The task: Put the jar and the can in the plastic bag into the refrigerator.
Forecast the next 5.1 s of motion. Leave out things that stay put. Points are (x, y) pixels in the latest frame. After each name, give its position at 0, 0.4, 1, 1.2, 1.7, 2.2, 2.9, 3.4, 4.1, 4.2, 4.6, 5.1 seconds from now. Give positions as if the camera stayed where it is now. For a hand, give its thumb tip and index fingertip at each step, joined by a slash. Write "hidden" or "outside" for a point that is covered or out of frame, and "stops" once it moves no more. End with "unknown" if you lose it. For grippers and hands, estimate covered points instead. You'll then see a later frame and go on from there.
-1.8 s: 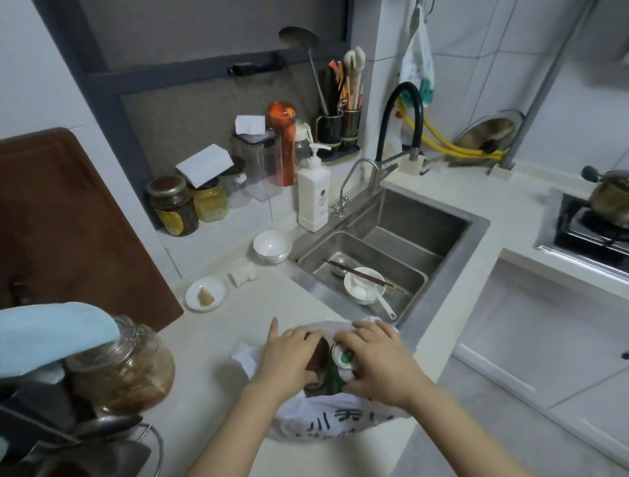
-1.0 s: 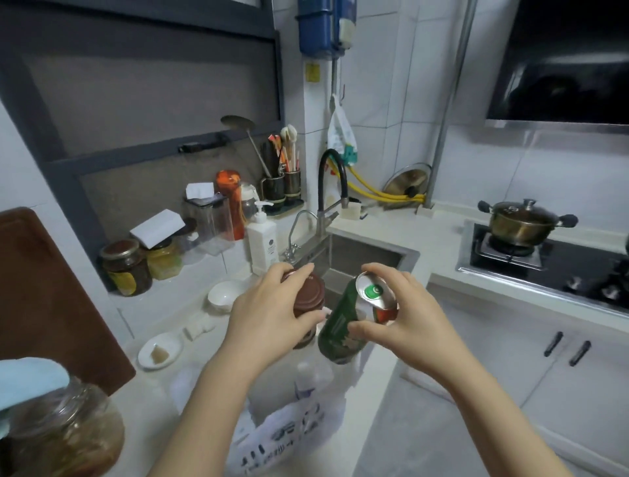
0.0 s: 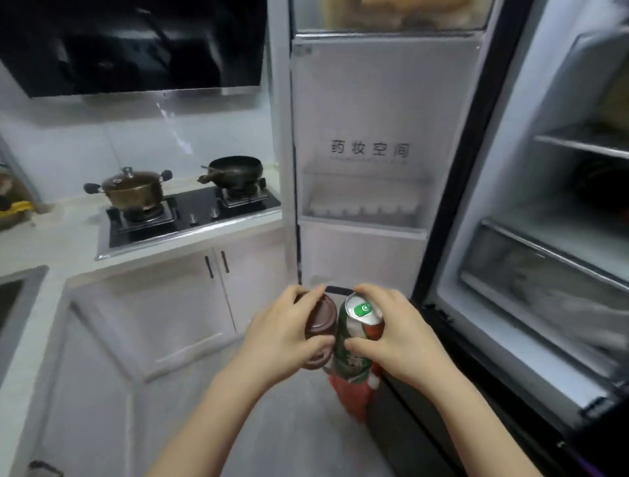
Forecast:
brown-lidded jar: (320, 328) (441, 303) (519, 211) (527, 210) (562, 187) (563, 190) (560, 189) (563, 188) (552, 196) (552, 196) (552, 196) hidden
green drink can: (358, 334) (487, 318) (575, 225) (579, 225) (587, 216) (593, 209) (592, 205) (593, 204) (590, 217) (590, 217) (590, 217) hidden
left hand: (337, 332)/(328, 275) (451, 316)/(455, 259) (519, 221)/(530, 182) (529, 220)/(536, 184) (571, 190)/(566, 163) (579, 173)/(575, 163) (574, 187)/(561, 173) (570, 194)/(568, 167) (502, 290)/(514, 268) (484, 309)/(491, 292) (423, 345)/(414, 333) (302, 454)/(281, 452)
right hand: (345, 342)/(349, 286) (470, 329)/(483, 283) (559, 237)/(607, 204) (562, 235)/(614, 207) (569, 228)/(611, 203) (568, 231)/(598, 203) (571, 228)/(593, 199) (574, 228)/(594, 200) (523, 292)/(549, 272) (507, 312)/(528, 295) (424, 379)/(438, 362) (332, 467)/(340, 472)

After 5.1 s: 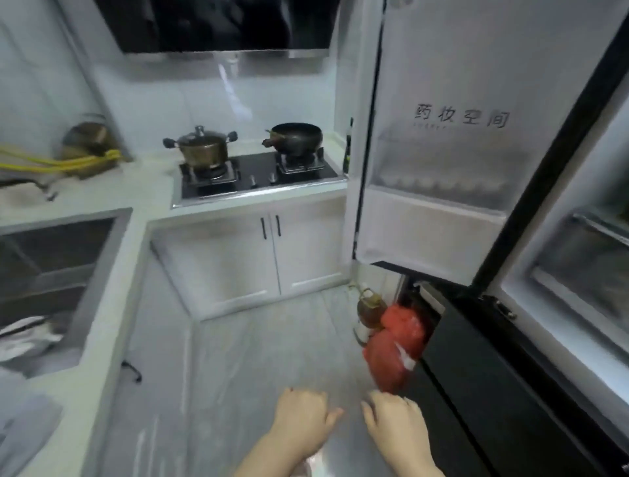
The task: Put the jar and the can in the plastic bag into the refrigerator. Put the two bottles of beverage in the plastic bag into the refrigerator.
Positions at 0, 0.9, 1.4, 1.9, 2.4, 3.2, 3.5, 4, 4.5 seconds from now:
white beverage bottle with blue band: hidden hidden hidden outside outside outside outside (187, 240) (387, 273)
white beverage bottle with lavender label: hidden outside outside outside outside outside outside (225, 250) (427, 286)
left hand: (340, 407)/(319, 401) outside outside outside outside outside outside (194, 224)/(194, 191) (402, 245)/(399, 213)
right hand: (366, 425)/(374, 431) outside outside outside (11, 441)/(6, 412) outside outside (215, 236)/(224, 212) (424, 265)/(433, 240)

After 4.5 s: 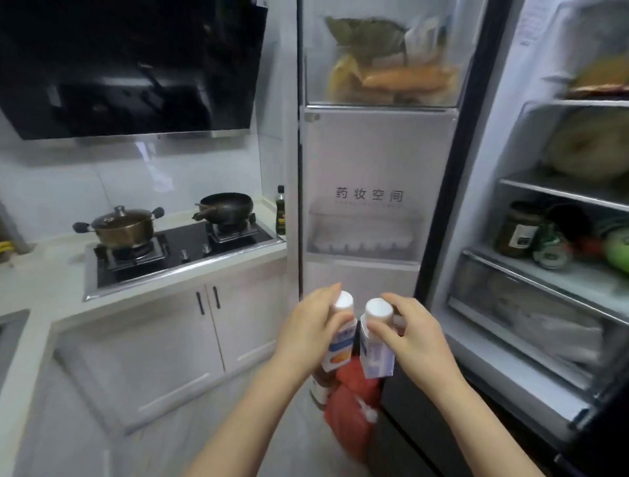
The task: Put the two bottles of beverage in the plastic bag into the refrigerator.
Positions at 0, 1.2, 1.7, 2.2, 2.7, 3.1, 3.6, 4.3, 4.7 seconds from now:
white beverage bottle with blue band: (341, 334) (533, 200) (555, 159) (568, 142) (561, 147) (560, 142) (559, 142) (559, 151) (559, 151)
white beverage bottle with lavender label: (376, 339) (569, 210) (587, 161) (592, 155) (595, 154) (591, 152) (591, 150) (594, 155) (594, 155)
left hand: (349, 307)/(341, 277) (553, 166)/(549, 143) (579, 122)/(563, 110) (578, 119)/(564, 108) (546, 190)/(552, 158) (564, 172)/(561, 154) (557, 173)/(553, 161) (520, 268)/(516, 252) (473, 376)/(460, 347)
right hand: (370, 321)/(373, 297) (574, 180)/(599, 161) (601, 127)/outside (603, 124)/outside (580, 199)/(587, 171) (564, 193)/(577, 174) (564, 183)/(581, 168) (522, 287)/(535, 265) (471, 383)/(472, 370)

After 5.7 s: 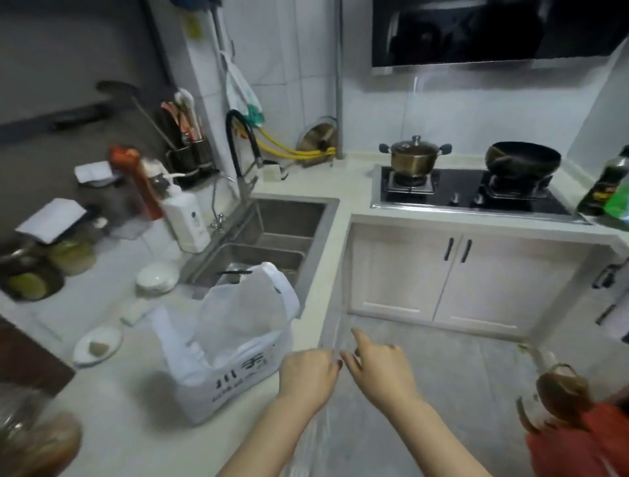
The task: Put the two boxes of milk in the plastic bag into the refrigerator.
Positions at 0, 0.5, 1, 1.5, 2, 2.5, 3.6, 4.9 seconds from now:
white and blue milk box: hidden hidden hidden (200, 371) (197, 370) (186, 354) (241, 235) outside
white and blue milk box: hidden hidden hidden (185, 354) (184, 353) (187, 330) (272, 216) hidden
left hand: (340, 354)/(329, 356) (226, 321)/(228, 312) (196, 357)/(202, 354) (202, 372)/(188, 364) (200, 372)/(189, 356) (190, 357)/(182, 331) (240, 227)/(233, 200) outside
right hand: (341, 342)/(350, 316) (224, 316)/(232, 305) (214, 337)/(208, 330) (202, 352)/(184, 348) (196, 361)/(194, 358) (195, 333)/(182, 318) (281, 212)/(278, 186) unknown

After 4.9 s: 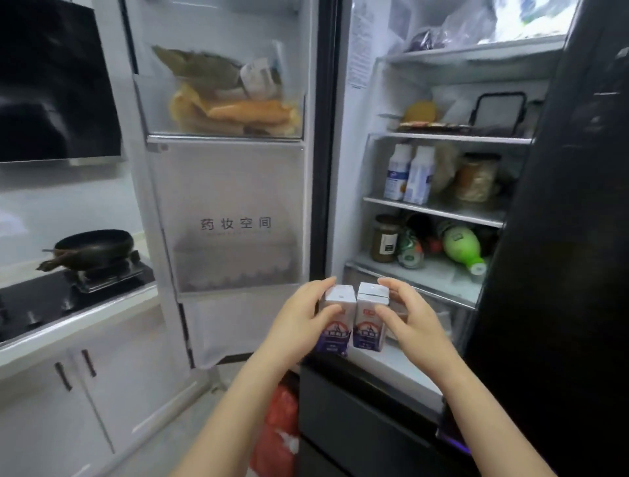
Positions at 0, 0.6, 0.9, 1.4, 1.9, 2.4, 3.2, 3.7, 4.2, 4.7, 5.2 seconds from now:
white and blue milk box: (336, 321) (372, 242) (390, 219) (422, 191) (430, 187) (432, 185) stops
white and blue milk box: (371, 317) (401, 245) (415, 222) (445, 194) (453, 188) (458, 188) stops
left hand: (338, 303)/(335, 272) (376, 225)/(378, 204) (393, 200)/(397, 184) (425, 171)/(426, 157) (431, 171)/(431, 154) (426, 202)/(429, 170) (427, 199)/(438, 174) (428, 201)/(435, 182) (427, 204)/(429, 193) (414, 222)/(416, 208) (390, 300)/(387, 287)
right hand: (377, 304)/(375, 279) (408, 234)/(410, 215) (423, 209)/(426, 192) (456, 177)/(459, 163) (463, 172)/(467, 159) (450, 203)/(472, 170) (460, 202)/(479, 170) (450, 202)/(470, 176) (442, 203)/(464, 185) (422, 228)/(438, 207) (397, 304)/(410, 284)

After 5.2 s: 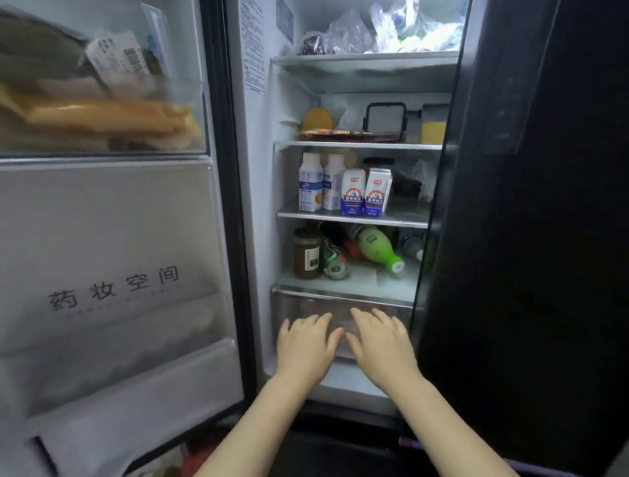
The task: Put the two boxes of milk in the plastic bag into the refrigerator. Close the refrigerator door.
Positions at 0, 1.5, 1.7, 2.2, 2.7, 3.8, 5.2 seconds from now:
refrigerator door: (113, 226) (113, 226) (210, 222) (212, 223) (213, 230) (308, 205) (312, 173)
left hand: (339, 327)/(329, 311) outside outside outside outside (357, 362)/(322, 272) (404, 281)/(412, 213)
right hand: (347, 330)/(353, 302) outside outside outside outside (351, 238)/(398, 142) (430, 224)/(437, 174)

